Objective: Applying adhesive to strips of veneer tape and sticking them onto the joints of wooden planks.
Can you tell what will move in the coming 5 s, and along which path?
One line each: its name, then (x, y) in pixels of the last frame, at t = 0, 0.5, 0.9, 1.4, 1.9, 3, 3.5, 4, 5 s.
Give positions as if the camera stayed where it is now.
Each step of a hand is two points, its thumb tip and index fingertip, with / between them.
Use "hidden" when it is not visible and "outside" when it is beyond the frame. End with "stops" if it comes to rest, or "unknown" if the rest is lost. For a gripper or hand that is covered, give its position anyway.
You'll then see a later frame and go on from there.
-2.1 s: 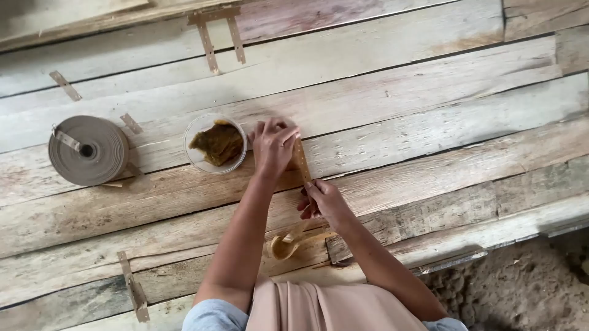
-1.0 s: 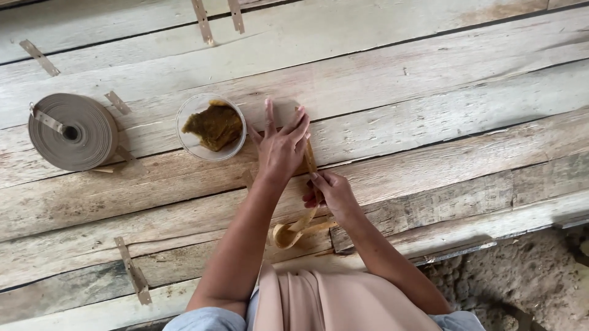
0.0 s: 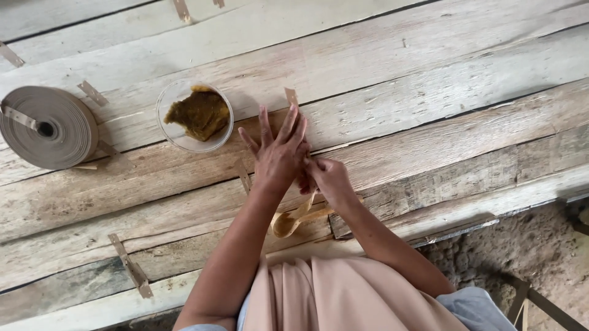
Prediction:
strip of brown perforated veneer tape: (304, 204) (320, 198) (315, 207) (316, 209) (320, 207) (322, 206) (315, 209) (317, 205) (311, 204)
left hand: (309, 144)/(305, 117) (311, 149)/(308, 120) (314, 150)/(308, 123) (313, 152)/(308, 125) (314, 153)/(310, 126) (313, 155)/(310, 126) (310, 155)/(312, 126) (309, 152)/(312, 124) (307, 161)/(311, 127)
right hand: (299, 162)/(301, 174) (339, 158)/(340, 153) (330, 171)/(327, 161) (329, 165)/(328, 158) (330, 159)/(329, 158) (324, 158)/(329, 159) (322, 177)/(330, 173) (313, 181)/(318, 182) (318, 187)/(323, 167)

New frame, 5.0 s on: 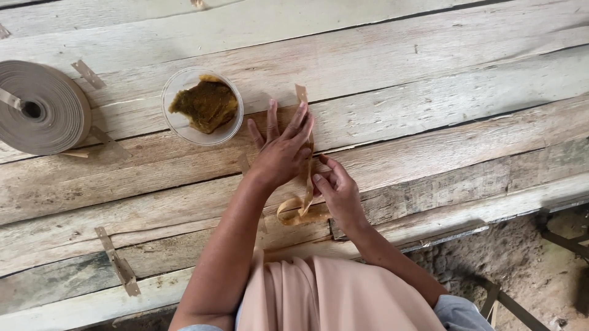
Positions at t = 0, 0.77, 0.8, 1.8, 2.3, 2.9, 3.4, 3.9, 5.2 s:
strip of brown perforated veneer tape: (307, 195) (307, 193) (308, 193) (308, 190) (307, 192) (319, 188) (317, 188) (316, 186) (296, 193)
left hand: (305, 151)/(311, 116) (303, 161)/(312, 115) (301, 163)/(312, 114) (306, 163)/(313, 117) (305, 165)/(313, 116) (315, 171)/(312, 114) (296, 167)/(314, 111) (320, 141)/(315, 109) (320, 158)/(315, 106)
right hand: (316, 178)/(321, 158) (322, 177)/(325, 157) (324, 177)/(326, 157) (337, 146)/(335, 148) (334, 160)/(331, 153) (316, 166)/(328, 153) (320, 169)/(334, 149) (321, 170)/(332, 146) (290, 177)/(292, 176)

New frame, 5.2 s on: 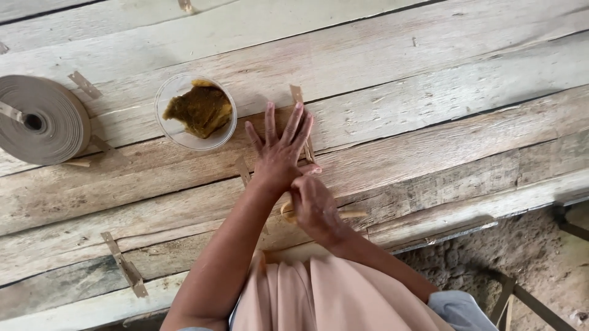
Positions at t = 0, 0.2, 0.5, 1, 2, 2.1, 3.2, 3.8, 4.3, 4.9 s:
strip of brown perforated veneer tape: (294, 204) (318, 188) (318, 191) (323, 146) (360, 202) (375, 203) outside (280, 215) (217, 136) (181, 152)
left hand: (318, 167)/(310, 116) (313, 168)/(301, 111) (317, 169)/(294, 107) (317, 173)/(297, 111) (334, 182)/(339, 140) (358, 228)/(362, 187) outside (223, 224)/(242, 220) (198, 160)/(210, 174) (145, 175)/(170, 201)
right hand: (287, 188)/(290, 187) (341, 135)/(362, 123) (304, 113)/(331, 87) (283, 78)/(325, 47) (376, 190)/(383, 124) (409, 222)/(409, 158) outside (422, 221)/(453, 197) (370, 69)/(394, 38) (216, 148)/(202, 111)

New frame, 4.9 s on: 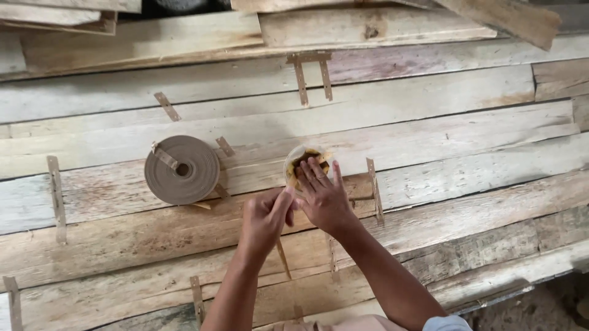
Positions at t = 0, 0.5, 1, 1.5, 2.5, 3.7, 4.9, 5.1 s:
strip of brown perforated veneer tape: (290, 191) (323, 269) outside (390, 292) (436, 255) (400, 247) (379, 253) (382, 255)
left hand: (288, 192)/(298, 212) (346, 311)/(355, 288) outside (377, 261)/(379, 253) (372, 251)/(375, 251) (390, 230)/(385, 224) (367, 214)/(359, 206) (374, 221)/(376, 218)
right hand: (298, 200)/(296, 171) (360, 242)/(328, 229) (425, 326)/(426, 294) (397, 289)/(393, 279) (432, 225)/(428, 223) (407, 255)/(397, 253) (385, 267)/(381, 270) (388, 265)/(383, 268)

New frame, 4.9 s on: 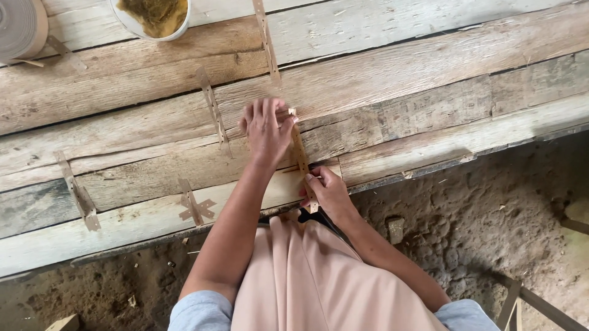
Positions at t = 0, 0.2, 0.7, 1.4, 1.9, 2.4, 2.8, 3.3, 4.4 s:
strip of brown perforated veneer tape: (302, 161) (301, 162) (302, 168) (304, 174) (306, 174) (305, 177) (308, 178) (359, 144) (371, 149)
left hand: (294, 117)/(282, 106) (292, 122)/(295, 119) (299, 139)/(298, 118) (308, 154)/(298, 119) (308, 165)/(300, 123) (309, 171)/(298, 123) (308, 181)/(298, 124) (306, 184)/(290, 123) (301, 190)/(292, 123)
right hand: (304, 176)/(302, 180) (307, 174)/(305, 178) (305, 178)/(309, 167) (305, 175)/(309, 166) (306, 179)/(310, 172) (306, 182)/(311, 176) (304, 184)/(308, 179) (313, 133)/(334, 105) (289, 176)/(311, 130)

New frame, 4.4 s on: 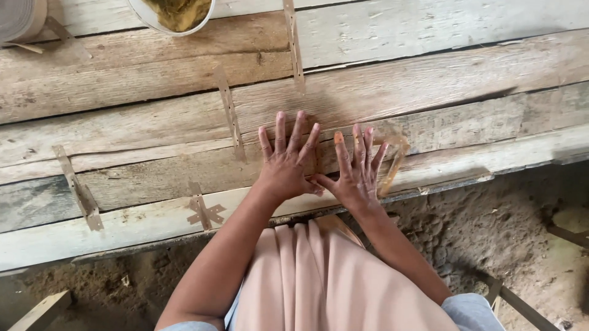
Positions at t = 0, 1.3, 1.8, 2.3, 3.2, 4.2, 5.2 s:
strip of brown perforated veneer tape: (398, 158) (267, 106) (199, 24) (135, 77) (386, 161) (353, 208) (354, 215)
left hand: (318, 193)/(316, 124) (232, 145)/(250, 154) (177, 61)/(191, 83) (43, 103)/(83, 108) (363, 234)/(361, 221) (345, 176)/(339, 174) (354, 178)/(355, 160)
right hand: (307, 179)/(336, 133) (340, 65)/outside (211, 96)/(177, 44) (205, 81)/(173, 24) (397, 168)/(393, 159) (351, 215)/(350, 217) (352, 213)/(350, 218)

